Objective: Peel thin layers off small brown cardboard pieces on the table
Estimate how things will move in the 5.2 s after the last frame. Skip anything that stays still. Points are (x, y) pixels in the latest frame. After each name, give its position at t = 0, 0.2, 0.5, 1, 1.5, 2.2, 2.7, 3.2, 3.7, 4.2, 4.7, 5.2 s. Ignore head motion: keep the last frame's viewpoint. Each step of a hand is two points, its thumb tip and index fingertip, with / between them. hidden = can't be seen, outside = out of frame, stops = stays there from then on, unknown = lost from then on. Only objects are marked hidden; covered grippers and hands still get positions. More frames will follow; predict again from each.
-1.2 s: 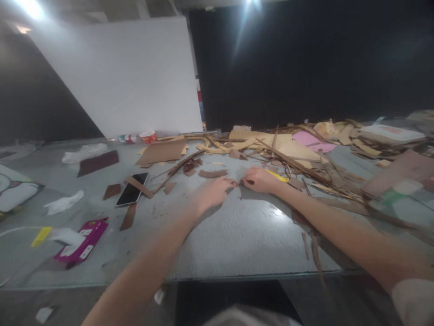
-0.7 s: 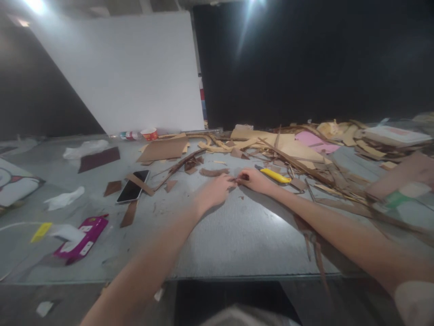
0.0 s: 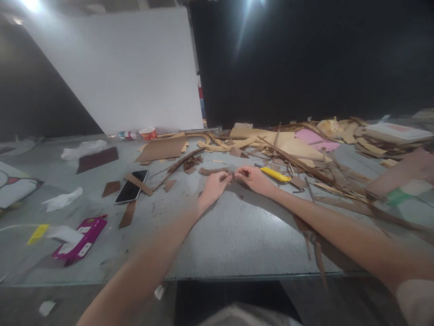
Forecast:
left hand: (233, 176)/(231, 183) (232, 175)/(231, 183) (232, 172)/(230, 181) (234, 171)/(233, 183) (234, 174)/(232, 184) (234, 178)/(234, 178) (227, 185)/(235, 187) (227, 187)/(236, 192) (225, 186)/(233, 193) (224, 188)/(234, 191) (226, 190)/(234, 189) (229, 188)/(232, 190)
right hand: (235, 174)/(238, 178) (236, 172)/(239, 177) (236, 172)/(237, 179) (239, 180)/(239, 182) (237, 174)/(238, 179) (238, 176)/(237, 178) (237, 184)/(239, 185) (238, 181)/(238, 184) (235, 180)/(238, 182) stops

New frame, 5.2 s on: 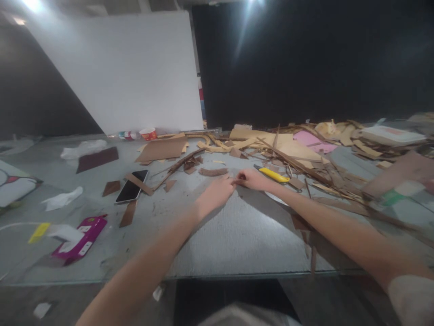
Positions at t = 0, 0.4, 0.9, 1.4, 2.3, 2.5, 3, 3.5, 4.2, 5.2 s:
left hand: (229, 188)/(231, 191) (230, 188)/(231, 192) (230, 189)/(232, 192) (228, 188)/(234, 189) (226, 190)/(238, 188) (228, 189)/(238, 187) (231, 188)/(237, 188) (231, 188)/(237, 189) (227, 189)/(237, 189) (235, 176)/(233, 179)
right hand: (233, 181)/(238, 184) (235, 181)/(238, 185) (235, 181)/(239, 183) (240, 177)/(245, 185) (240, 174)/(244, 185) (239, 172)/(241, 180) (237, 176)/(241, 182) (239, 182)/(242, 184) (240, 185)/(243, 188) (236, 174)/(237, 180)

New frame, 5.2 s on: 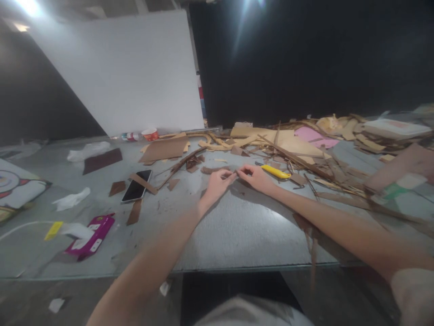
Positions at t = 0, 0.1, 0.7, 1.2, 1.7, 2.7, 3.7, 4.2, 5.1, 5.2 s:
left hand: (237, 174)/(235, 177) (237, 173)/(235, 176) (235, 173)/(234, 175) (234, 173)/(232, 175) (234, 174)/(232, 176) (235, 174)/(233, 175) (233, 171)/(232, 175) (230, 168)/(229, 172) (235, 171)/(232, 175) (235, 171)/(232, 175)
right hand: (237, 172)/(239, 177) (237, 171)/(239, 177) (237, 174)/(239, 179) (236, 174)/(238, 175) (236, 175)/(235, 175) (236, 175)/(236, 177) (236, 177)/(231, 177) (235, 178)/(228, 176) (234, 174)/(237, 181) (234, 174)/(237, 180)

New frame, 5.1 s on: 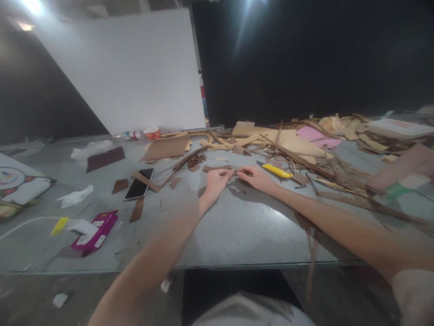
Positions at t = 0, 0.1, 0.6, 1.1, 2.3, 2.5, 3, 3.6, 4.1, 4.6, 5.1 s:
curved brown cardboard strip: (214, 168) (214, 168) (214, 168) (214, 168) (214, 168) (216, 169) (219, 171) (232, 173) stops
left hand: (236, 169)/(234, 174) (236, 169)/(234, 174) (237, 170)/(235, 175) (238, 171)/(236, 176) (232, 173)/(233, 168) (227, 173)/(228, 170) (227, 176)/(229, 172) (231, 176)/(234, 172) (233, 177)/(236, 171) (234, 176)/(238, 170) (237, 176)/(240, 174)
right hand: (236, 173)/(239, 179) (236, 173)/(238, 179) (237, 173)/(240, 179) (237, 173)/(239, 178) (239, 170)/(239, 174) (240, 169)/(241, 172) (241, 166)/(242, 171) (243, 163)/(243, 168) stops

